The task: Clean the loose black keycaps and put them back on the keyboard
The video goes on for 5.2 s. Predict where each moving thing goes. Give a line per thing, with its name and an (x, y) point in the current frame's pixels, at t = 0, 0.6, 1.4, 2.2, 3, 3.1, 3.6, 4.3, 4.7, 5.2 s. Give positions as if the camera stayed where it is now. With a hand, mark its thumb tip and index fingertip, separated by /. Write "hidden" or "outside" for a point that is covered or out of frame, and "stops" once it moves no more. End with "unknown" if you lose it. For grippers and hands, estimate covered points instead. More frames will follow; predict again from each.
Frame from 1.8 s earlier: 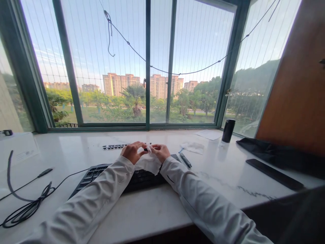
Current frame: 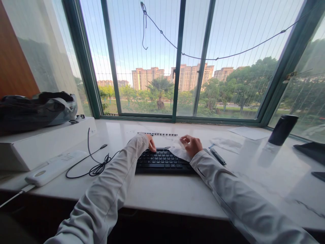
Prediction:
left hand: (156, 151)/(155, 149) (154, 154)/(151, 146) (153, 137)/(152, 134) (162, 133)/(161, 134) (179, 142)/(177, 138) (179, 142)/(177, 139) (176, 141)/(176, 135) (176, 143)/(176, 137) (177, 143)/(177, 138) (178, 145)/(178, 137)

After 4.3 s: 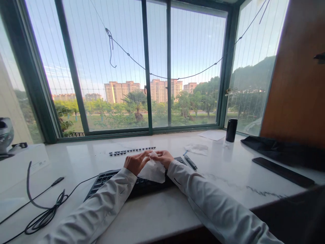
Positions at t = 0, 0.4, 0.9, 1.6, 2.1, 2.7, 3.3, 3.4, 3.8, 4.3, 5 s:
left hand: (150, 158)/(151, 152) (150, 158)/(151, 152) (152, 159)/(152, 151) (152, 159)/(153, 151) (151, 158)/(152, 149) (149, 156)/(152, 146) (151, 158)/(152, 148) (150, 157)/(152, 148) (149, 156)/(149, 150) (151, 157)/(150, 155) (148, 151)/(150, 150)
right hand: (151, 157)/(150, 155) (150, 156)/(150, 155) (151, 156)/(152, 156) (151, 154)/(151, 156) (152, 152)/(153, 155) (150, 154)/(149, 155) (151, 153)/(150, 155) (151, 154)/(149, 157) (150, 155)/(149, 159) (150, 154)/(152, 162) unknown

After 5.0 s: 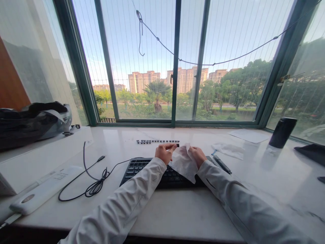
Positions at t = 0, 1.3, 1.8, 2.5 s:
left hand: (177, 145)/(177, 145) (154, 163)/(154, 160) (154, 164)/(154, 161) (153, 166)/(152, 158)

